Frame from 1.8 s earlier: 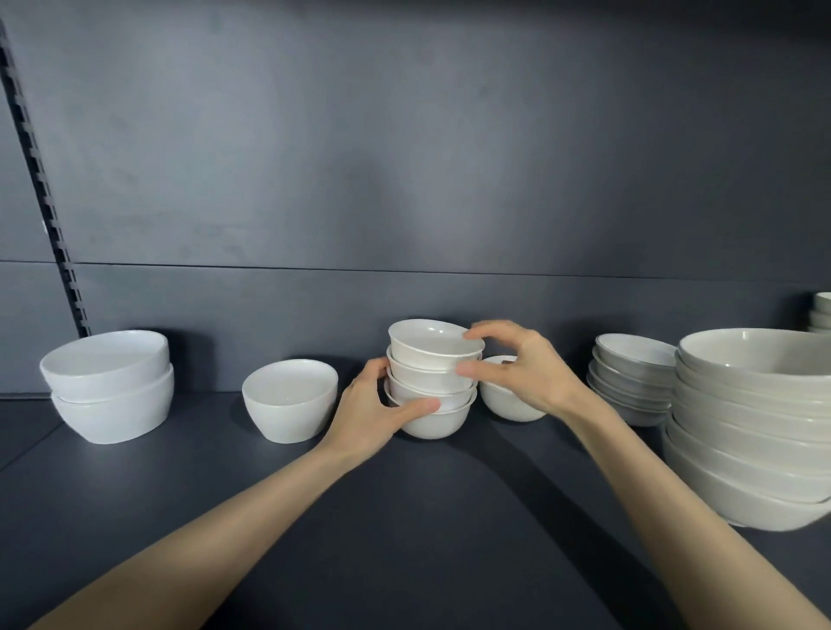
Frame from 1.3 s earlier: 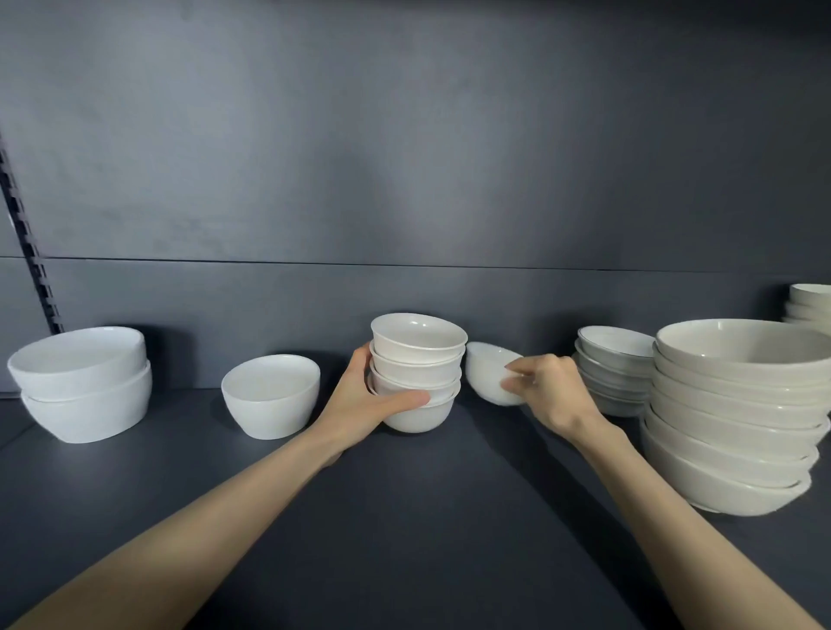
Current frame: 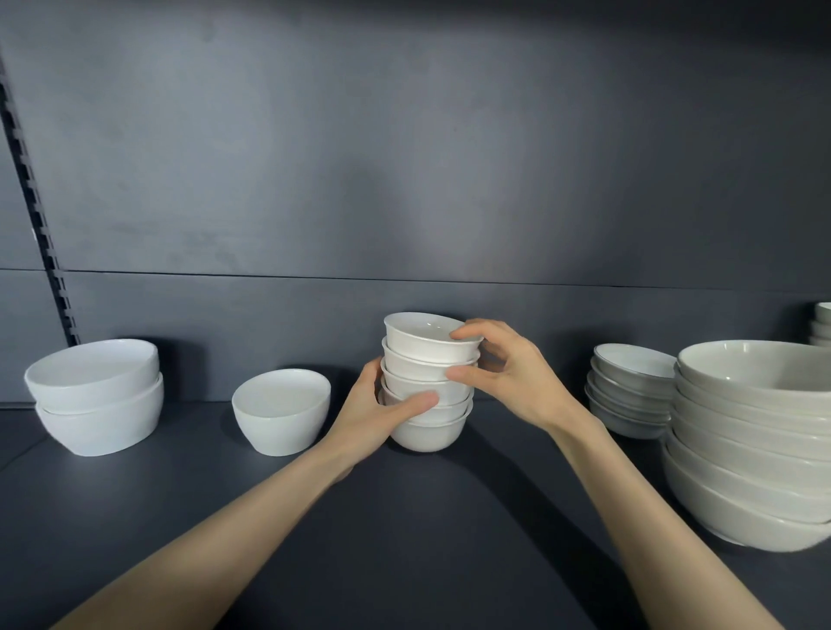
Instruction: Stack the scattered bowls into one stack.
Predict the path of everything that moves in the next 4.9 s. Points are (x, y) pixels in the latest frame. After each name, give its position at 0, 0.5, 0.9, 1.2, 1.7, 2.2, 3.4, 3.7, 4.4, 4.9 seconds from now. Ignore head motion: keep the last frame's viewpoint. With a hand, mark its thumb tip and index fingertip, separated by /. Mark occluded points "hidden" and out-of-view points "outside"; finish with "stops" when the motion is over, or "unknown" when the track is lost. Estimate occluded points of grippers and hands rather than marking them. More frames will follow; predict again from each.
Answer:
deep white bowl: (282, 410) (282, 410) (282, 410) (282, 410) (282, 410) (262, 414) (147, 365) (148, 365) (158, 361) (158, 361)
left hand: (432, 401)/(404, 357) (435, 398)/(407, 353) (435, 401)/(403, 353) (438, 401)/(406, 361) (261, 407)/(260, 408) (63, 443)/outside (124, 452)/(133, 389) (125, 449)/(135, 385) (99, 475)/(93, 481) (351, 517)/(357, 440)
right hand: (445, 371)/(448, 339) (452, 370)/(452, 346) (449, 370)/(450, 350) (450, 365)/(452, 342) (350, 338)/(349, 330) (256, 431)/(260, 417) (143, 381)/(132, 371) (141, 377)/(128, 369) (180, 402)/(187, 375) (510, 493)/(515, 438)

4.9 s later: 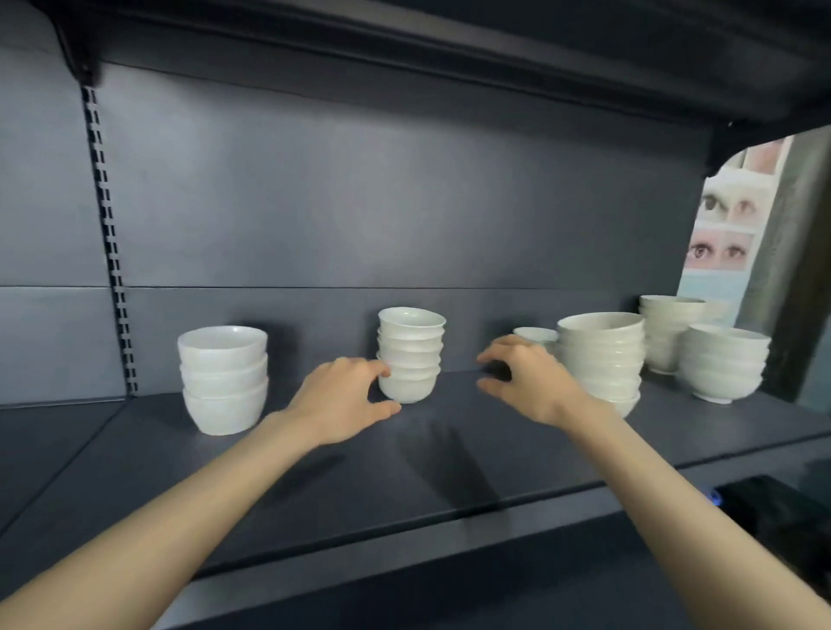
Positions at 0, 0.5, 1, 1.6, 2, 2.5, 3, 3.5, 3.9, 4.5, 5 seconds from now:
stack of cream bowls: (602, 360) (602, 360) (596, 369) (592, 369) (580, 369) (525, 368) (509, 365) stops
left hand: (401, 397)/(394, 366) (593, 409)/(556, 367) (631, 404)/(577, 347) (641, 398)/(568, 351) (625, 397)/(559, 351) (571, 396)/(512, 347) (559, 390)/(502, 359) (585, 391)/(572, 400) (671, 360)/(651, 353) (651, 366)/(628, 336) (641, 367)/(623, 361)
right hand: (478, 380)/(477, 358) (659, 385)/(653, 358) (640, 349)/(650, 299) (643, 333)/(642, 335) (630, 333)/(631, 332) (569, 331)/(567, 328) (555, 330)/(540, 317) (633, 348)/(625, 341) (723, 329)/(712, 322) (749, 363)/(742, 311) (741, 362)/(739, 313)

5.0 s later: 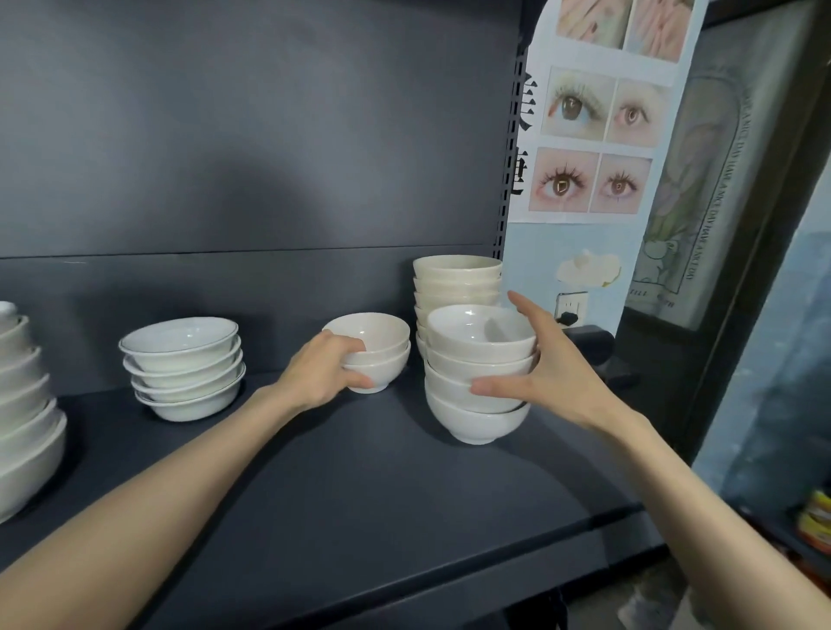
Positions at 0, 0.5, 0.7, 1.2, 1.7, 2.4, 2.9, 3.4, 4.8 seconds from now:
pair of off-white bowls: (371, 351) (373, 394) (374, 414) (365, 419) (346, 442) (470, 261) (486, 307) stops
left hand: (370, 380)/(343, 371) (377, 432)/(349, 419) (387, 467)/(340, 446) (400, 477)/(312, 385) (355, 519)/(317, 423) (489, 321)/(429, 246) (513, 340)/(459, 287) (509, 344)/(457, 294) (510, 429)/(448, 343)
right hand: (471, 386)/(505, 289) (474, 387)/(519, 286) (477, 389)/(519, 289) (439, 387)/(447, 337) (349, 467)/(376, 364) (503, 272)/(496, 229) (512, 302)/(512, 275) (510, 308)/(509, 279) (512, 330)/(516, 291)

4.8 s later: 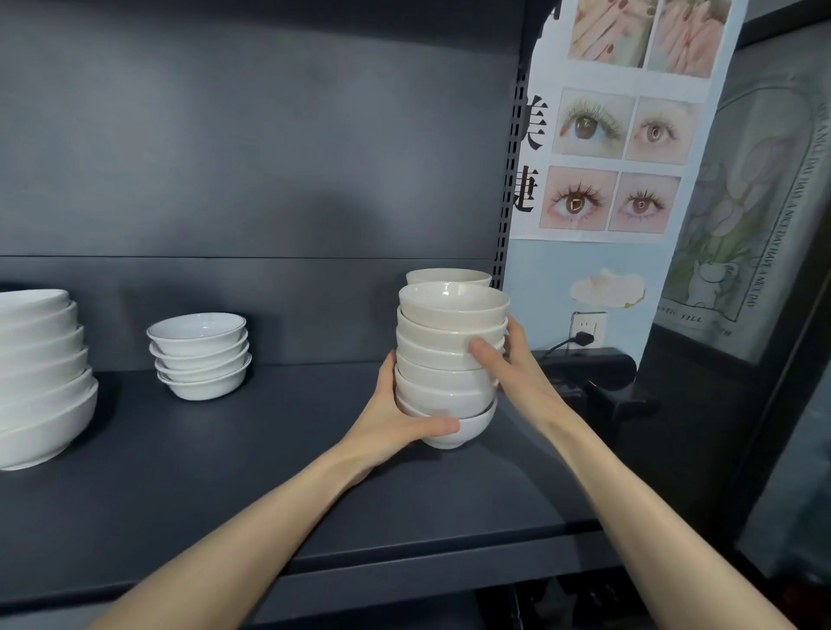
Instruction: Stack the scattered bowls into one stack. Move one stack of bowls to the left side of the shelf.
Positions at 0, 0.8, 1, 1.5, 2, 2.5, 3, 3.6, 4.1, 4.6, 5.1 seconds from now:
pair of off-white bowls: (452, 318) (359, 310) (330, 307) (321, 306) stops
stack of white footed bowls: (447, 394) (355, 385) (326, 380) stops
left hand: (456, 432)/(418, 349) (355, 420)/(332, 356) (322, 414)/(307, 349) (307, 410)/(296, 371) (248, 443)/(252, 423) outside outside outside outside outside outside
right hand: (461, 338)/(484, 304) (360, 336)/(386, 303) (333, 333)/(361, 301) (312, 334)/(352, 302) (345, 388)/(355, 370) (154, 479)/(181, 447) outside outside outside outside outside/(52, 306)

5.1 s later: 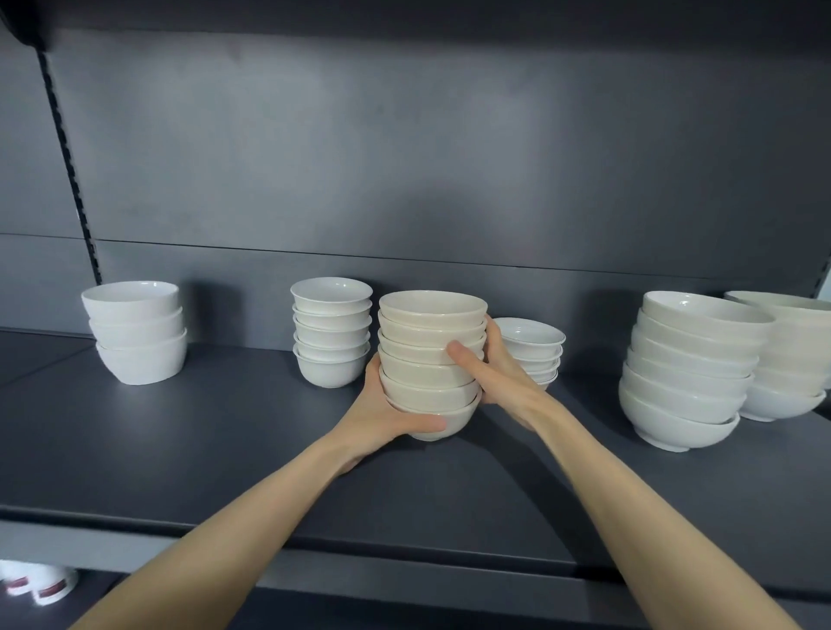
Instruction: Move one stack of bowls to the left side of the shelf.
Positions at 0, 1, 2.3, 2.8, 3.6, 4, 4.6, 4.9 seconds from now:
stack of cream bowls: (431, 365) (52, 373) outside outside outside stops
left hand: (447, 430)/(410, 351) (91, 452)/(46, 369) outside outside outside outside outside outside
right hand: (440, 343)/(464, 306) (43, 332)/(104, 284) outside outside outside outside outside outside

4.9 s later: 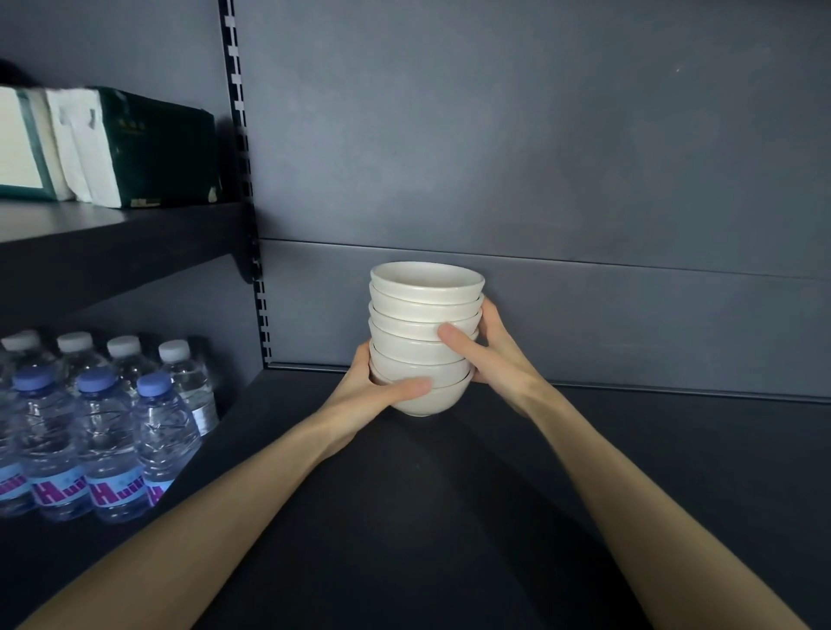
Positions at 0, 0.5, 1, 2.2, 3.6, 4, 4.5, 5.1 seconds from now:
left hand: (432, 389)/(398, 338) (428, 375)/(401, 331) (426, 373)/(399, 333) (583, 444)/(554, 408) outside outside outside outside
right hand: (437, 327)/(458, 285) (441, 341)/(463, 291) (441, 340)/(460, 292) (679, 424)/(680, 390) unknown

